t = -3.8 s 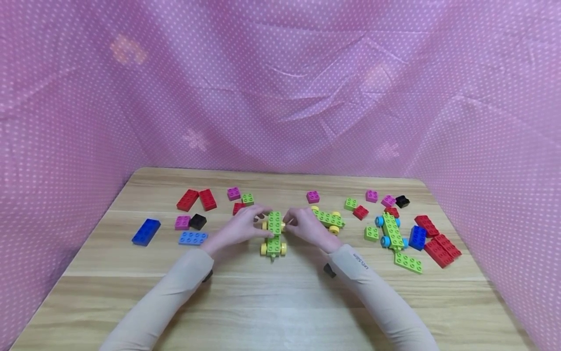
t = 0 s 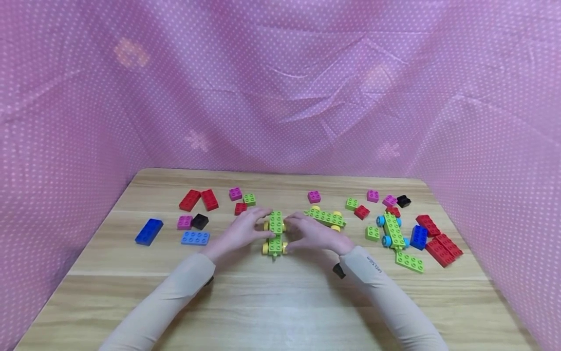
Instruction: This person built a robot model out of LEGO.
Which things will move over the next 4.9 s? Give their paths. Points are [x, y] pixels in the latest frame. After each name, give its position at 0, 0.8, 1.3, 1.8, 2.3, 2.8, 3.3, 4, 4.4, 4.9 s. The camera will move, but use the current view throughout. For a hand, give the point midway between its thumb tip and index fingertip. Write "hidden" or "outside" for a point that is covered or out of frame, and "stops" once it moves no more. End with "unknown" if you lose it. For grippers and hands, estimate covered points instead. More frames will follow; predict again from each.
red square brick: [241, 209] [241, 209] [241, 209] [241, 210] [242, 210] [242, 211] [246, 209] [257, 206] [265, 207] [271, 209]
left hand: [270, 221] [253, 212] [238, 207] [237, 208] [238, 210] [238, 210] [240, 208] [251, 205] [259, 206] [266, 208]

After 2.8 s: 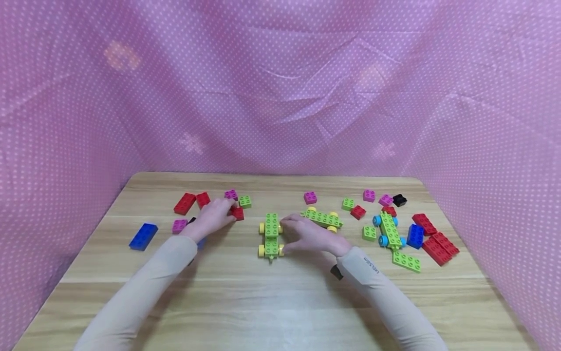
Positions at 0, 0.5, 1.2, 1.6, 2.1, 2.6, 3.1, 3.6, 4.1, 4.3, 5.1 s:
red square brick: [238, 214] [241, 211] [252, 208] [259, 209] [266, 211] [269, 212] stops
left hand: [233, 212] [236, 211] [246, 208] [254, 208] [261, 210] [264, 212] [265, 212] stops

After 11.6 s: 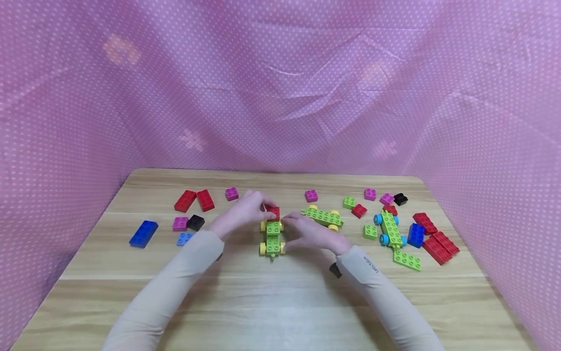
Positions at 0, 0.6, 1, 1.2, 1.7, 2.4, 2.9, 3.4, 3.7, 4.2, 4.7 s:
right hand: [278, 233] [278, 233] [277, 234] [277, 234] [277, 234] [278, 234] [278, 234] [278, 235] [280, 232] [308, 211] [319, 216]

